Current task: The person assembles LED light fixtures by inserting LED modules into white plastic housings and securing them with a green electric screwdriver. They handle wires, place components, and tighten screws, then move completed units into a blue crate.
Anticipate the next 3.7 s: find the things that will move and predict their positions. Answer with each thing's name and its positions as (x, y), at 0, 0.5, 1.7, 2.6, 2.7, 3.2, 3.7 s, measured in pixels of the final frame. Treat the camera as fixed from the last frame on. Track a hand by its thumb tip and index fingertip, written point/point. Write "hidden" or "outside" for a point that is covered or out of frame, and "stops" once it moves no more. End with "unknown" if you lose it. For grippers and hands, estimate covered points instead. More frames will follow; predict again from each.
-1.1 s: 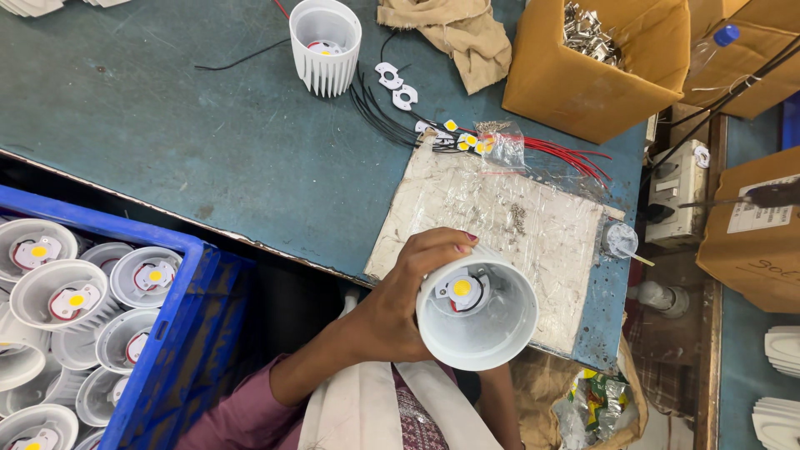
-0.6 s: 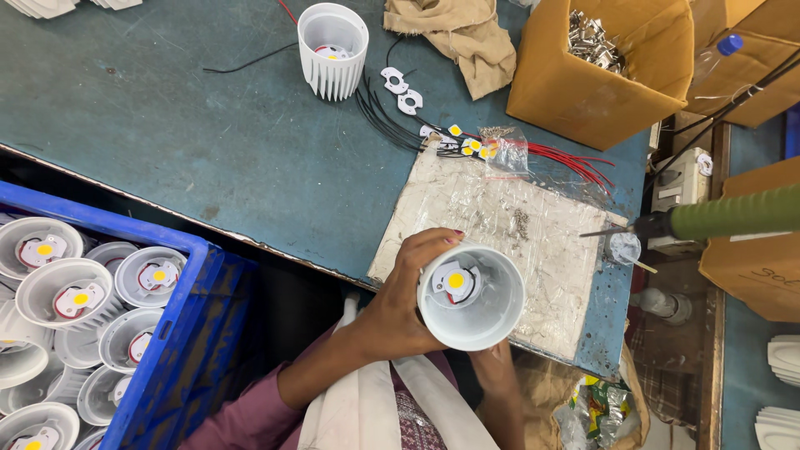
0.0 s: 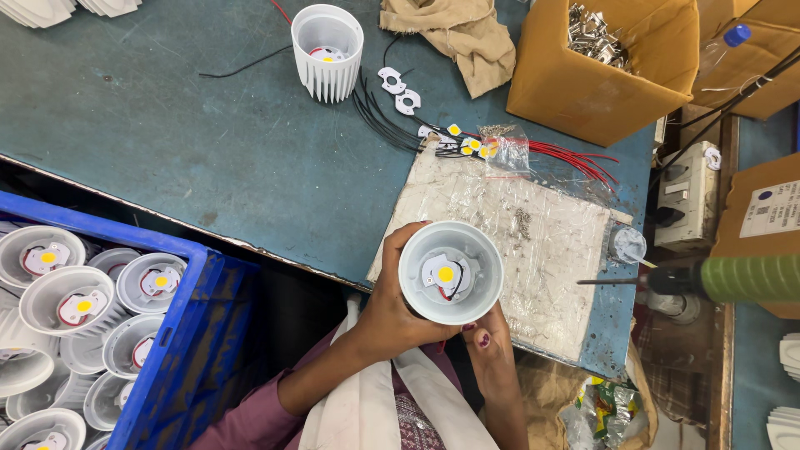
white plastic housing with LED module: (450, 273) (446, 266) (431, 318) (431, 313) (428, 313) stops
left hand: (463, 329)/(424, 226) (463, 321)/(421, 225) (423, 312)/(439, 298) (430, 302)/(435, 286) (426, 301)/(431, 288) (417, 293)/(427, 283) (420, 297)/(423, 287)
right hand: (484, 333)/(472, 282) (484, 318)/(467, 274) (473, 341)/(456, 284) (468, 331)/(452, 267) (465, 331)/(451, 267) (455, 330)/(446, 267) (464, 322)/(441, 265)

